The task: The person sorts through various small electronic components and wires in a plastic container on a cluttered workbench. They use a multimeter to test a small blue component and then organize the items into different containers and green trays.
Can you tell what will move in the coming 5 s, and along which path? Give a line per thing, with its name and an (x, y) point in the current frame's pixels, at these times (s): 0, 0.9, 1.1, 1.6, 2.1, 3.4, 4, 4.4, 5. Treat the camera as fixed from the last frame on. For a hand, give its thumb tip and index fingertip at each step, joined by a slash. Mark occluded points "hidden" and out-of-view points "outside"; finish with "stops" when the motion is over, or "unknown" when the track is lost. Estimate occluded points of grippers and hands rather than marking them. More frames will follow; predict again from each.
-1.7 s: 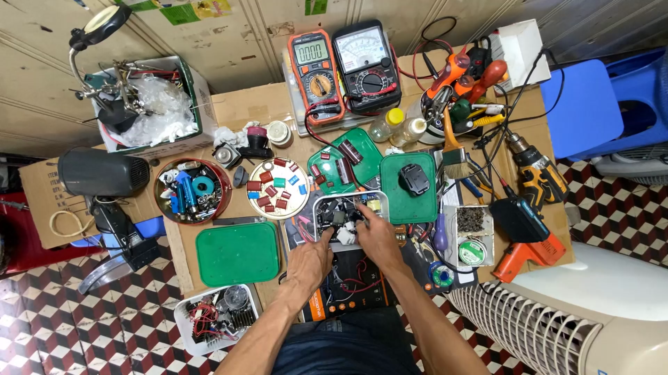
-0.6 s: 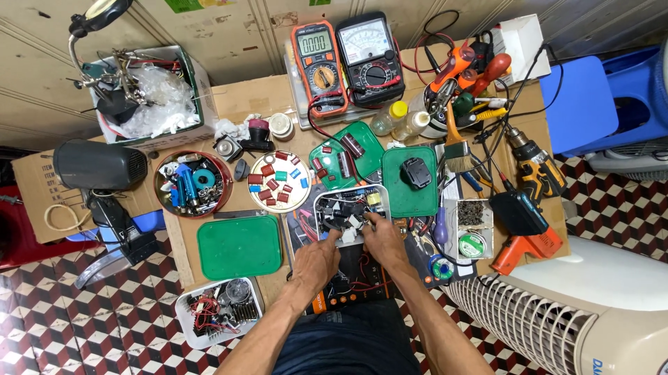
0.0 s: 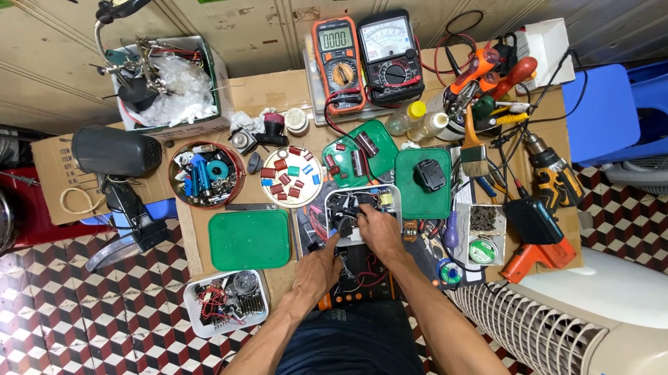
left hand: (336, 260)/(333, 232) (330, 253)/(328, 231) (331, 242)/(330, 224) (347, 223)/(345, 204) (346, 209)/(336, 199) (322, 247)/(319, 240) (318, 249)/(317, 241) (325, 243)/(323, 231) (306, 254)/(300, 244)
right hand: (360, 218)/(361, 208) (383, 219)/(381, 211) (388, 218)/(385, 211) (382, 221)/(379, 212) (367, 201)/(367, 187) (340, 207)/(342, 190) (346, 209)/(348, 201) (354, 218)/(352, 221) (337, 192)/(333, 182)

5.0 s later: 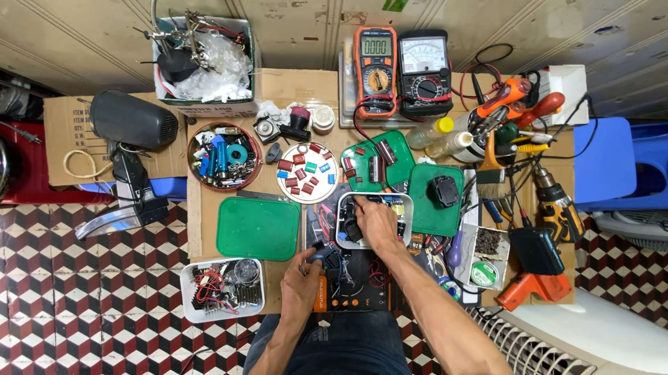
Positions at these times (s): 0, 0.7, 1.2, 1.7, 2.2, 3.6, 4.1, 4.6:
black box capacitor with leads: hidden hidden hidden hidden hidden (354, 233) (357, 233) (348, 266)
left hand: (318, 262)/(312, 251) (322, 268)/(319, 260) (334, 272)/(332, 262) (350, 274)/(344, 247) (353, 271)/(346, 240) (353, 244)/(342, 238) (357, 245)/(353, 225) (350, 280)/(349, 265)
right hand: (358, 206)/(355, 195) (376, 218)/(370, 214) (371, 234)/(384, 222) (384, 248)/(379, 252) (388, 242)/(379, 235) (373, 266)/(377, 244) (392, 270)/(395, 253) (394, 263)/(387, 251)

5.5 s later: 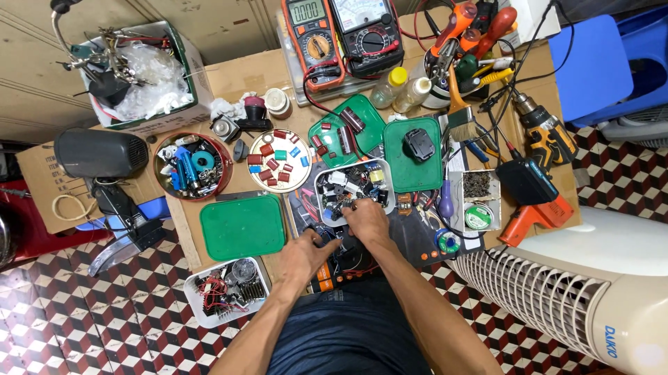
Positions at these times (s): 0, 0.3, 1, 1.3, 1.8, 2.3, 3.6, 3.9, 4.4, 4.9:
small dark green component: hidden (347, 201) (362, 199) (355, 198) (322, 195) hidden hidden hidden hidden hidden
left hand: (337, 244)/(319, 243) (332, 251)/(326, 254) (315, 233)/(310, 221) (349, 209)/(344, 195) (334, 191)/(327, 188) (327, 193)/(323, 191) stops
right hand: (344, 208)/(347, 216) (344, 208)/(354, 209) (366, 207)/(360, 201) (353, 206)/(354, 200) (369, 214)/(374, 200) (360, 214)/(362, 196) (342, 209)/(343, 194) (336, 211)/(342, 205) (351, 217)/(364, 200) (366, 205)/(381, 185)

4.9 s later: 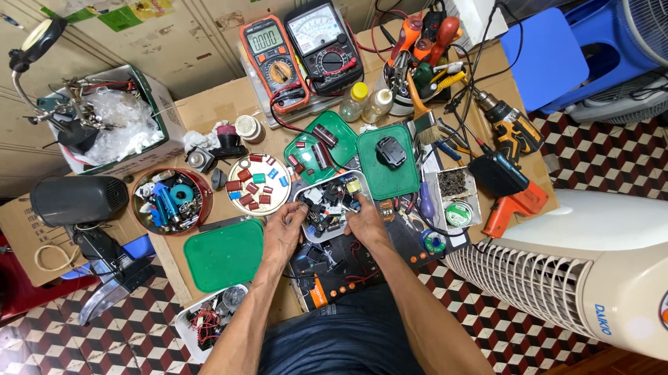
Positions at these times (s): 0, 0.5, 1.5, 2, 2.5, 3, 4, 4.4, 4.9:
left hand: (306, 209)/(304, 207) (311, 213)/(306, 203) (323, 200)/(335, 174) (317, 209)/(320, 184) (312, 210)/(311, 189) (317, 211)/(311, 201) (345, 206)/(343, 194) (342, 200)/(346, 190) (332, 212)/(329, 203)
right hand: (350, 217)/(363, 195) (338, 221)/(335, 214) (348, 207)/(349, 204) (333, 211)/(339, 202) (327, 211)/(331, 205) (352, 235)/(352, 234) (347, 234)/(348, 216) (364, 222)/(372, 206) (346, 229)/(349, 205)

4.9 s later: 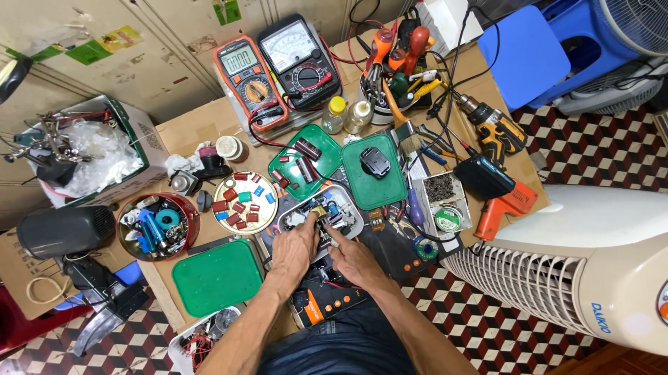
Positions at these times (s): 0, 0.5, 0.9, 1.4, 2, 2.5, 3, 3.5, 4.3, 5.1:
small light blue capacitor: hidden hidden hidden hidden (308, 218) (302, 235) hidden hidden hidden hidden
left hand: (315, 232)/(311, 223) (305, 253)/(292, 229) (315, 233)/(320, 207) (306, 241)/(304, 209) (310, 231)/(305, 212) (303, 240)/(300, 230) (302, 246)/(299, 242) (298, 250)/(296, 247) (314, 252)/(311, 237) (323, 244)/(316, 212)
right hand: (330, 247)/(332, 223) (341, 247)/(346, 227) (356, 245)/(370, 224) (326, 199)/(329, 200) (317, 220)/(317, 230) (320, 193)/(325, 191) (315, 207)/(319, 214) (311, 216)/(317, 215) (325, 209)/(328, 206) (340, 235)/(343, 214)

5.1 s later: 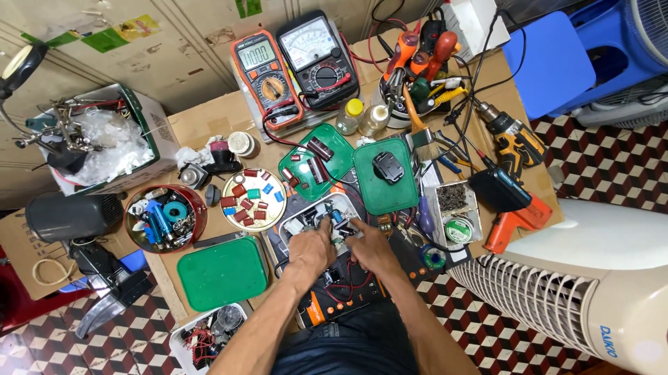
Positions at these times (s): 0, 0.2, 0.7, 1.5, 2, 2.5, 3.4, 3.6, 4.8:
small dark blue capacitor: hidden hidden hidden hidden (249, 277) (249, 277) (240, 274) (238, 273) (299, 262)
small light blue capacitor: hidden hidden (300, 261) (261, 268) (234, 272) stops
red multimeter probe with lead: (352, 281) (352, 281) (363, 278) (344, 287) (344, 287) (379, 276) (313, 295) (294, 346) (295, 321)
black multimeter probe with lead: hidden hidden hidden (248, 328) (248, 328) (338, 295) (321, 289) (300, 329) (308, 327)
left hand: (330, 249)/(324, 216) (313, 244)/(310, 217) (301, 271)/(290, 258) (236, 275)/(238, 272) (208, 295)/(225, 280) (319, 248)/(336, 243) (253, 281)/(247, 265) (237, 286)/(228, 273) (290, 279)/(296, 259)
right hand: (348, 242)/(352, 219) (337, 246)/(336, 220) (378, 261)/(371, 258) (278, 280)/(274, 269) (349, 256)/(346, 250) (389, 254)/(400, 254) (340, 283)/(341, 264) (320, 319)/(317, 298) (315, 288)/(314, 279)

